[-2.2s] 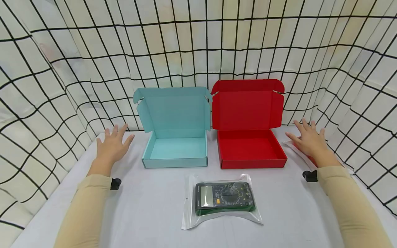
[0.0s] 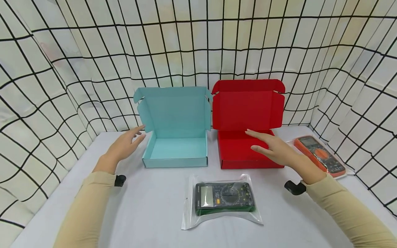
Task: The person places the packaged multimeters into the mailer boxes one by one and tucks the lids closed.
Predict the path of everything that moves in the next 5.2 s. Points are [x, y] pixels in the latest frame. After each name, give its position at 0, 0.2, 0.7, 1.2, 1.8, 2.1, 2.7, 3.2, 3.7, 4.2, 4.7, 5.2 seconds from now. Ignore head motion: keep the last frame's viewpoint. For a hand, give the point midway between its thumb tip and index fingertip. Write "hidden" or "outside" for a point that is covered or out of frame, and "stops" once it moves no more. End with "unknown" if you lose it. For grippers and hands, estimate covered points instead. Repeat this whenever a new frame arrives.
black and green multimeter in clear bag: [224, 198] [224, 198] [224, 198] [224, 198] [224, 198] [224, 198] [224, 198] [223, 200] [221, 189] [217, 174] [209, 167] [203, 159]
left hand: [139, 131] [139, 134] [141, 139] [141, 142] stops
right hand: [241, 141] [235, 147] [223, 165] [210, 190] [207, 199] [207, 200] [206, 200] [206, 204] [206, 193] [203, 177] [196, 169] [189, 161]

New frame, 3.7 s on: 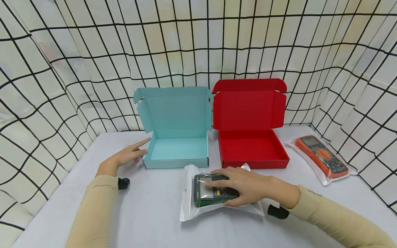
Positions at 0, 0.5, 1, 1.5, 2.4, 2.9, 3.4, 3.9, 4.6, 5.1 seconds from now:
black and green multimeter in clear bag: [223, 190] [219, 175] [210, 168] [203, 159] [192, 151] [187, 145] [185, 142] [181, 141] stops
right hand: [207, 194] [204, 178] [196, 170] [190, 162] [179, 153] [175, 146] [172, 143] [168, 142] stops

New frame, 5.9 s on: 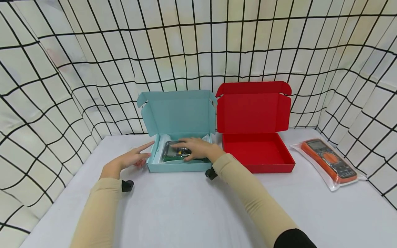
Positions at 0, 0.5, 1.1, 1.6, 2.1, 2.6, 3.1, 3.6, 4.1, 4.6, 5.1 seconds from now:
left hand: [146, 148] [146, 148] [146, 148] [147, 148] [146, 142] [139, 131] [130, 120] [135, 116] [137, 118] [136, 121] [137, 124]
right hand: [171, 153] [171, 154] [171, 154] [175, 153] [180, 150] [192, 137] [210, 117] [208, 116] [206, 116] [203, 119] [203, 122]

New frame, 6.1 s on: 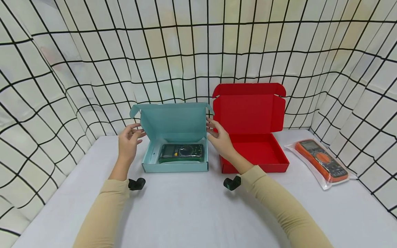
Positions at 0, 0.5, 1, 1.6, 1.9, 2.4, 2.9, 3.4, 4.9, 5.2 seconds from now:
left hand: [134, 126] [133, 127] [132, 125] [131, 127] [131, 128] [129, 125] [126, 121] [128, 120] stops
right hand: [199, 126] [198, 124] [199, 125] [199, 127] [200, 129] [201, 128] [202, 126] [202, 124] [199, 118] [199, 116]

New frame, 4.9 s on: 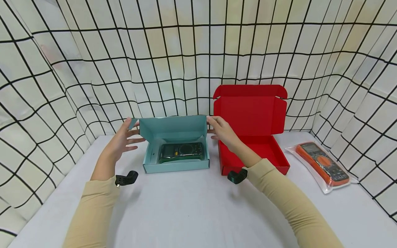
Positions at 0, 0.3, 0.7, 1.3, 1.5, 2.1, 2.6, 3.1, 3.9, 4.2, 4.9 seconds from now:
left hand: [129, 120] [129, 119] [132, 121] [135, 130] [133, 132] [136, 135] [137, 141] [139, 144] [154, 147] [154, 149] [154, 152]
right hand: [200, 119] [200, 117] [200, 121] [201, 127] [200, 130] [197, 136] [195, 142] [195, 147] [189, 156] [188, 159] [188, 163]

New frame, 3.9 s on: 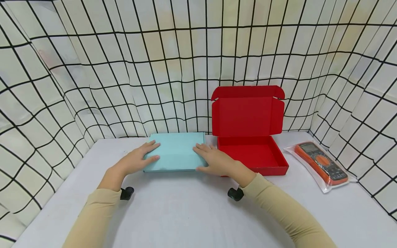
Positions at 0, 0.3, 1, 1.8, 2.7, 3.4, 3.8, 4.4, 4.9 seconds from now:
light blue mailer box: [174, 152] [175, 152] [175, 154] [173, 153] [165, 151] stops
left hand: [153, 149] [153, 151] [153, 154] [152, 155] [145, 158] [147, 155] [146, 154] unknown

